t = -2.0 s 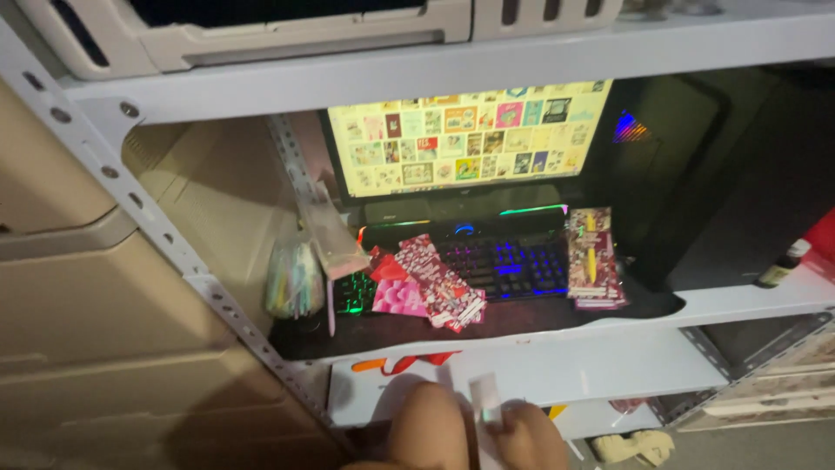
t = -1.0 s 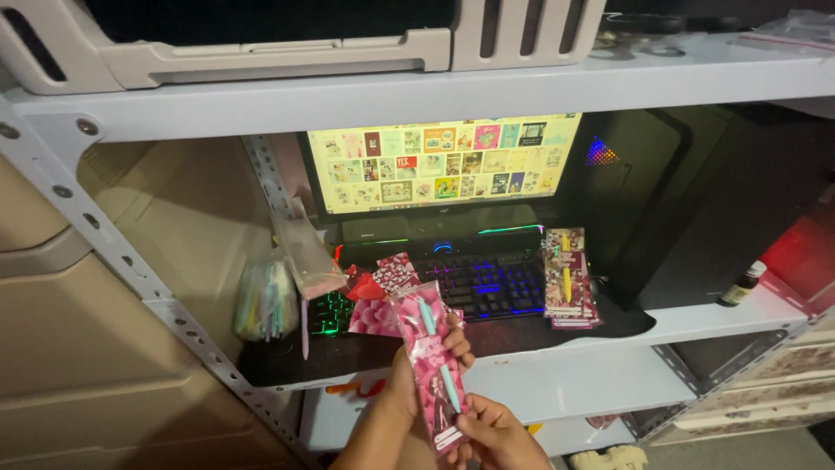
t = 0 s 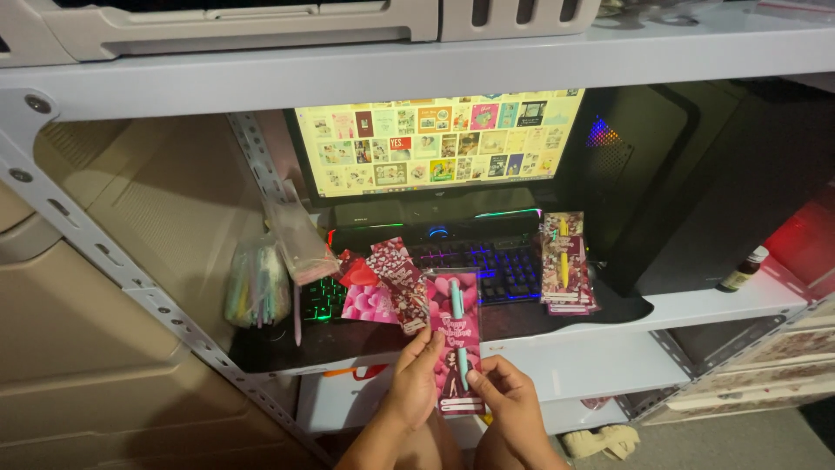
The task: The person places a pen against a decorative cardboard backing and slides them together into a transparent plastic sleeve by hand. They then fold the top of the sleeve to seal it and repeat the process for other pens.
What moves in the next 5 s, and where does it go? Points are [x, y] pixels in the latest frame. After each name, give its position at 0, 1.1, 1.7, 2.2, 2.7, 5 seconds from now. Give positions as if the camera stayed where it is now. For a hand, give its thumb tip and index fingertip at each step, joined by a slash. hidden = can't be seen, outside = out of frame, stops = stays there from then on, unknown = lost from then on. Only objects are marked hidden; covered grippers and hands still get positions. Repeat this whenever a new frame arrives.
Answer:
pink card with mint pen in clear sleeve: [455, 342] [561, 256] [579, 271] [562, 259] [563, 266] hidden
left hand: [437, 337]/[452, 324] [420, 373]/[424, 347] [388, 323]/[357, 300] [374, 312]/[375, 291] [389, 285]/[389, 283] unknown
right hand: [473, 378]/[470, 375] [588, 272]/[591, 273] [529, 329]/[532, 324] [543, 324]/[547, 307] [547, 337]/[559, 322] [563, 264]/[580, 249]

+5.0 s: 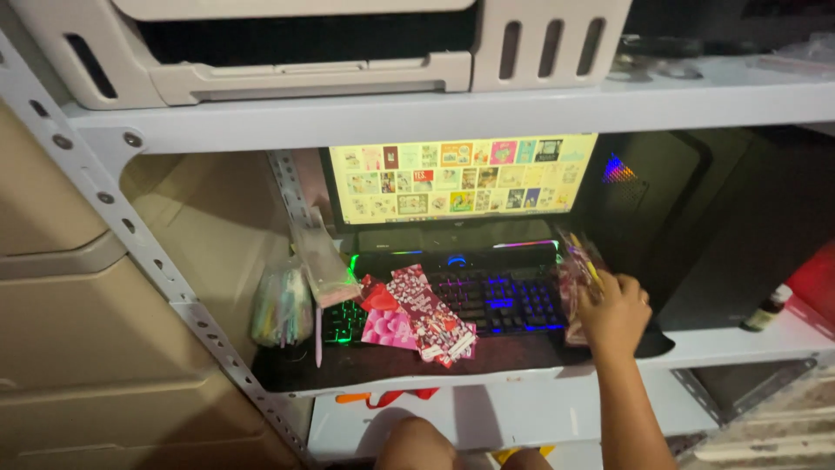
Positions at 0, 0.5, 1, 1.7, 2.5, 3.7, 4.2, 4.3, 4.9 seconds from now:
mint green pen: hidden hidden hidden hidden hidden [386, 411] [473, 320] [467, 318] [478, 326]
right hand: [582, 291]/[599, 276] [483, 345]/[485, 330] [456, 357]/[467, 335] [457, 354]/[466, 337] [458, 354]/[464, 339] [399, 433]/[385, 399] [461, 346]/[475, 327] [455, 345]/[475, 323] [470, 336]/[480, 322]

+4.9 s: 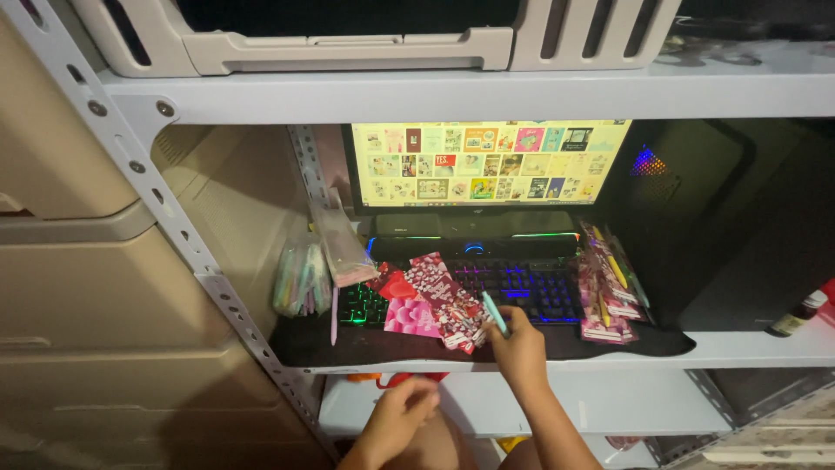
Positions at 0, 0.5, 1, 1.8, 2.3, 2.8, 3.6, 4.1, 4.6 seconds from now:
mint green pen: [497, 317] [513, 322] [512, 323] [508, 330] [512, 331] [512, 334] [539, 362] [565, 339] [559, 340]
maroon heart-patterned Valentine card: [446, 300] [452, 301] [452, 300] [452, 303] [448, 304] [451, 306] [471, 378] [488, 375] [490, 378]
left hand: [432, 401]/[435, 393] [446, 351]/[448, 343] [454, 348]/[454, 341] [456, 336]/[454, 337] [451, 340]/[448, 340] [457, 340]/[453, 327] [467, 387]/[466, 335] [474, 409]/[486, 354] [475, 411]/[489, 357]
right hand: [489, 327]/[500, 313] [492, 337]/[502, 332] [494, 338]/[498, 334] [486, 334]/[490, 338] [492, 336]/[495, 331] [494, 330]/[492, 338] [532, 353]/[512, 359] [578, 337]/[561, 323] [577, 333]/[558, 321]

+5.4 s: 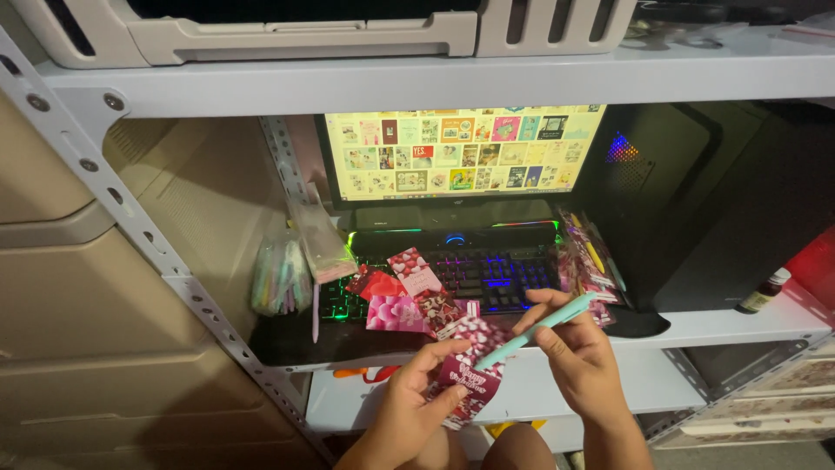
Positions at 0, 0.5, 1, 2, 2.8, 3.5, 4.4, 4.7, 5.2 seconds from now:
mint green pen: [534, 332] [517, 330] [518, 331] [505, 330] [498, 330] [491, 334] [482, 349] [476, 360] [473, 366]
maroon heart-patterned Valentine card: [471, 372] [474, 389] [478, 390] [473, 378] [470, 375] [471, 374] [470, 383] stops
left hand: [461, 396]/[468, 346] [465, 403]/[480, 349] [464, 415]/[485, 341] [459, 399]/[477, 335] [451, 394]/[476, 341] [445, 398]/[472, 344] [466, 419]/[472, 340] [467, 422]/[470, 333] [468, 421]/[471, 333]
right hand: [540, 334]/[532, 295] [520, 333]/[528, 289] [528, 308]/[529, 272] [526, 292]/[509, 277] [523, 285]/[505, 272] [507, 292]/[494, 268] [505, 300]/[489, 287] [497, 312]/[476, 301] [488, 325]/[468, 303]

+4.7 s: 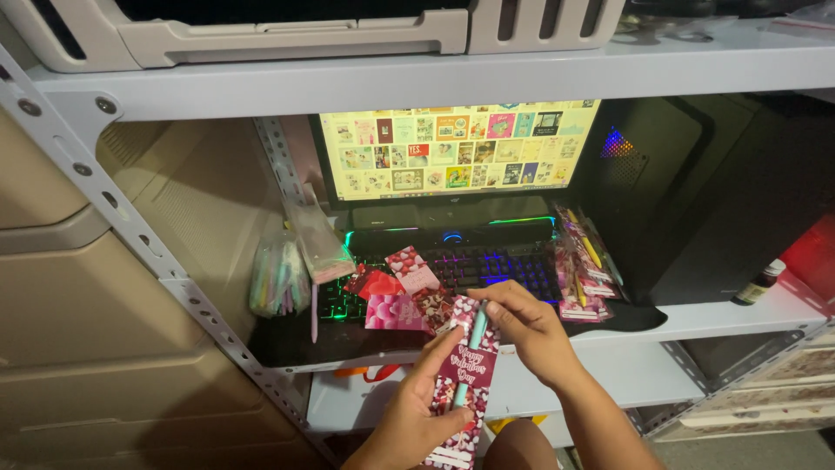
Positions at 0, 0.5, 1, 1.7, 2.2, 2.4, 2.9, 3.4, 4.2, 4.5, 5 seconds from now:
mint green pen: [471, 356] [469, 362] [467, 369] [465, 372] [461, 370] [456, 368] [437, 347] [440, 346] [466, 353] [473, 361] [478, 360]
maroon heart-patterned Valentine card: [465, 377] [465, 378] [464, 375] [463, 374] [459, 372] [454, 370] [436, 346] [439, 346] [461, 365] [469, 371] [470, 373]
left hand: [463, 418]/[465, 330] [464, 417]/[466, 330] [455, 390]/[466, 324] [451, 392]/[462, 331] [446, 391]/[459, 334] [442, 386]/[448, 326] [428, 369]/[420, 321] [430, 370]/[423, 321] [335, 288]/[337, 279] [325, 278]/[326, 275] [329, 275]/[326, 281]
right hand: [491, 309]/[470, 298] [483, 321]/[463, 300] [483, 319]/[464, 297] [476, 323]/[469, 312] [475, 318]/[474, 317] [482, 323]/[484, 310] [437, 396]/[447, 389] [437, 397]/[442, 385] [467, 380]/[462, 353] [476, 386]/[469, 361] [479, 393]/[473, 361]

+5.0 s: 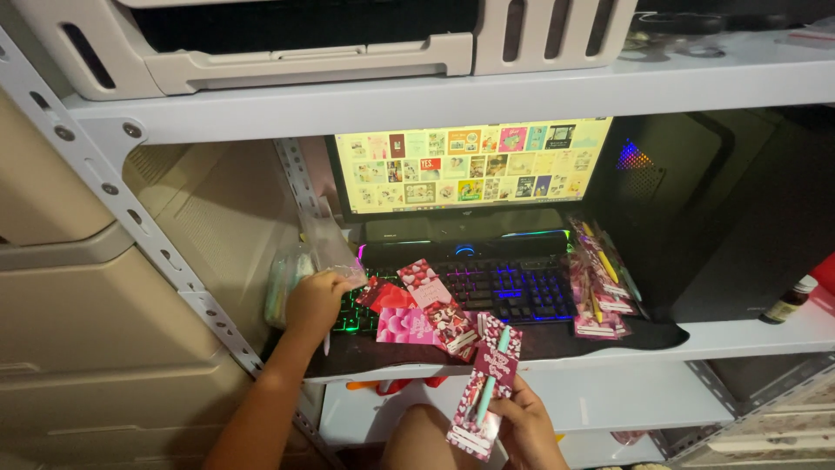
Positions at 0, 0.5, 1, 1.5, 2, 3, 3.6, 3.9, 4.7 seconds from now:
mint green pen: [493, 373] [497, 405] [502, 411] [526, 392] [580, 355] [541, 294] [532, 294] [523, 297] [519, 296]
maroon heart-patterned Valentine card: [485, 386] [493, 408] [499, 416] [526, 397] [579, 364] [539, 310] [531, 310] [523, 312] [519, 312]
clear plastic sleeve: [338, 253] [348, 279] [430, 371] [458, 372] [455, 417] [493, 413] [499, 412] [493, 413] [490, 419]
left hand: [346, 286]/[343, 291] [370, 313]/[373, 312] [387, 369]/[397, 363] [424, 369]/[443, 359] [455, 390]/[462, 384] [518, 381]/[499, 363] [520, 383]/[506, 363] [523, 387]/[506, 367] [517, 389]/[501, 381]
right hand: [494, 407]/[488, 374] [503, 406]/[492, 372] [501, 397]/[476, 377] [518, 384]/[493, 363] [602, 337]/[574, 310] [560, 253]/[521, 249] [551, 252]/[509, 251] [544, 251]/[501, 255] [540, 253]/[502, 255]

